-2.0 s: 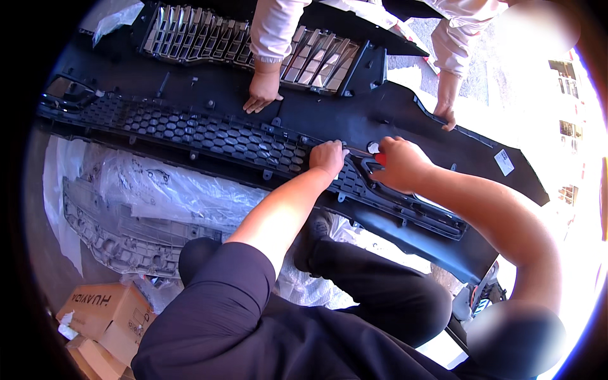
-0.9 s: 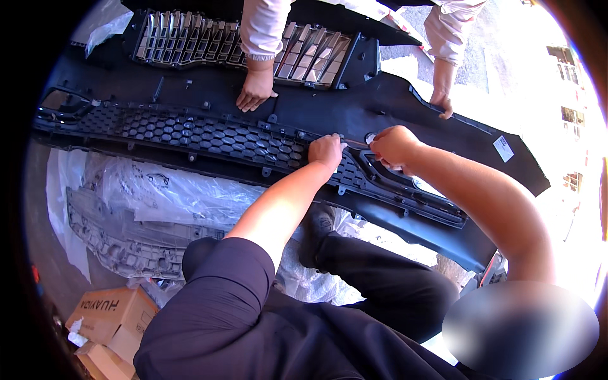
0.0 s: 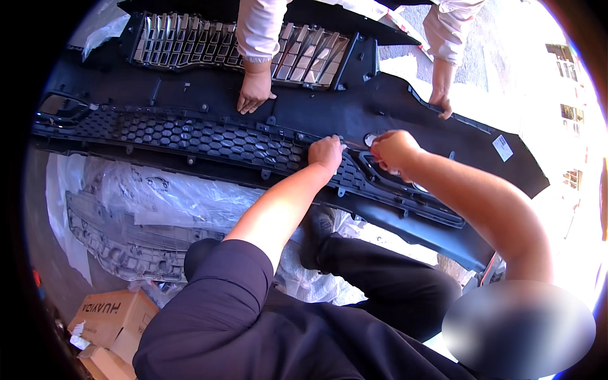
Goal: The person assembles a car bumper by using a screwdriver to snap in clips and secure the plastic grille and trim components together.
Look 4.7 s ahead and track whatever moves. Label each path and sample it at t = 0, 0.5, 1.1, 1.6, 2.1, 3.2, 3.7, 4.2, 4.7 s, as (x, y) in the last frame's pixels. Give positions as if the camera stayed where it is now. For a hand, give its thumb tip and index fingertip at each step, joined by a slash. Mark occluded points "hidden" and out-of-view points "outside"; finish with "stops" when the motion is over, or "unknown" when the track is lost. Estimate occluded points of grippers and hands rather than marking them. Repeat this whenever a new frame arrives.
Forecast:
right hand: (369, 152)/(368, 147) (382, 165)/(379, 154) (377, 163)/(378, 154) (375, 150)/(376, 148) (378, 158)/(380, 158) (377, 160)/(379, 151) (373, 158)/(377, 153) (370, 154)/(372, 150) (370, 151)/(370, 149)

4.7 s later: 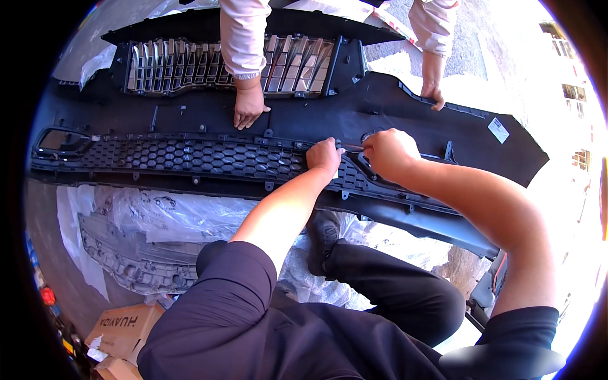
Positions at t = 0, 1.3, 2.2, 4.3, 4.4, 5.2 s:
red-handled screwdriver: (366, 148) (377, 188) (263, 219) (193, 276) stops
left hand: (341, 151)/(332, 145) (252, 214)/(248, 213) (207, 278)/(208, 273) (206, 291)/(196, 293) (206, 289)/(196, 292) (199, 303)/(202, 294)
right hand: (370, 155)/(370, 153) (398, 222)/(399, 208) (280, 227)/(282, 213) (192, 265)/(192, 263) stops

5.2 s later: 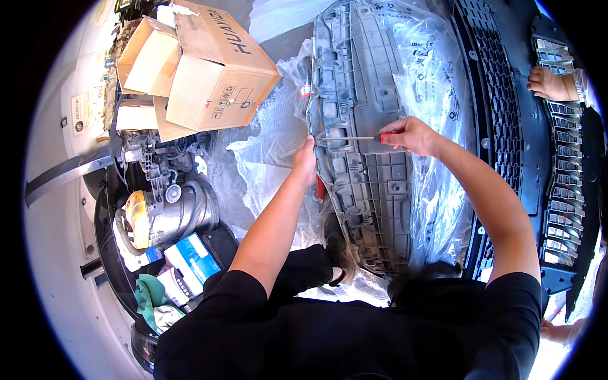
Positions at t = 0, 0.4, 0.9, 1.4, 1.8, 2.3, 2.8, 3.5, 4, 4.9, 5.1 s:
right hand: (384, 140)/(380, 137) (383, 141)/(379, 137) (386, 146)/(382, 131) (373, 140)/(389, 146) (377, 141)/(380, 132) (379, 140)/(386, 133) (375, 135)/(388, 134) (378, 141)/(383, 130) (376, 142)/(380, 132) (376, 142)/(385, 141) (375, 142)/(379, 125)

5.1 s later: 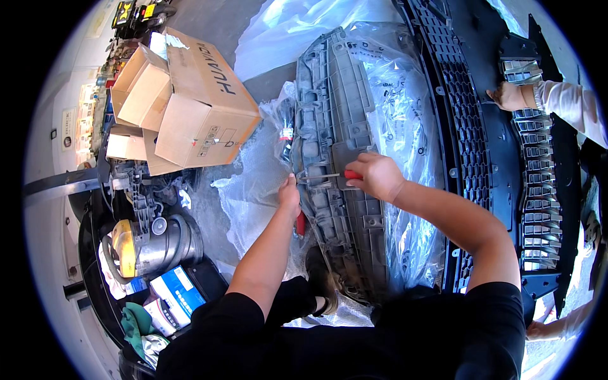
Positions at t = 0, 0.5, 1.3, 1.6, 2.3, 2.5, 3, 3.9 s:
red-handled screwdriver: (335, 176) (338, 172) (340, 175) (342, 188) (341, 175) (344, 171) stops
left hand: (290, 174)/(296, 175) (290, 173)/(297, 173) (290, 174)/(295, 174) (291, 174)/(296, 174) (289, 174)/(295, 172) (291, 174)/(298, 173) (285, 177)/(292, 174) (303, 183)/(294, 179)
right hand: (349, 181)/(352, 165) (352, 171)/(361, 162) (366, 173)/(369, 169) (357, 179)/(364, 179) (364, 154)/(369, 168) (362, 163)/(367, 161) (362, 162)/(365, 156) (368, 159)/(370, 159)

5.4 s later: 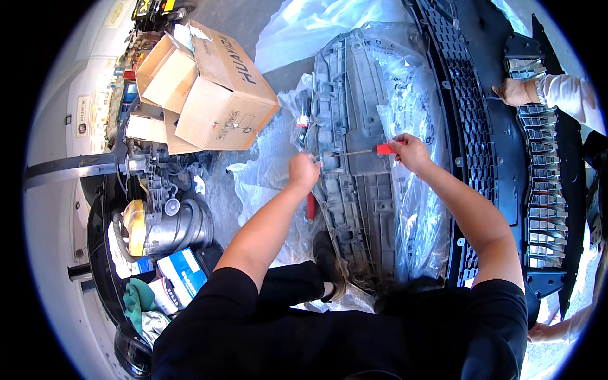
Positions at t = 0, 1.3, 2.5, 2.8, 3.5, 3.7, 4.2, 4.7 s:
red-handled screwdriver: (369, 151) (357, 115) (351, 118) (356, 114) stops
left hand: (319, 165)/(315, 164) (310, 121)/(308, 122) stops
right hand: (390, 141)/(392, 144) (381, 107)/(381, 110) (373, 115)/(375, 111) (375, 99)/(385, 116) (374, 106)/(378, 114) (370, 104)/(377, 109) (378, 90)/(387, 106) (381, 96)/(382, 101)

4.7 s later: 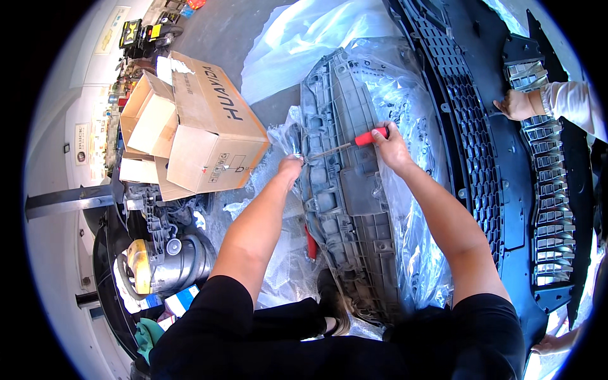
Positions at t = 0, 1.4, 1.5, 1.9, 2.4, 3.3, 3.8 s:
right hand: (375, 127)/(377, 130) (366, 128)/(366, 127) (368, 131)/(370, 129) (368, 125)/(374, 131) (364, 150)/(377, 141) (354, 144)/(360, 128) (365, 135)/(373, 134)

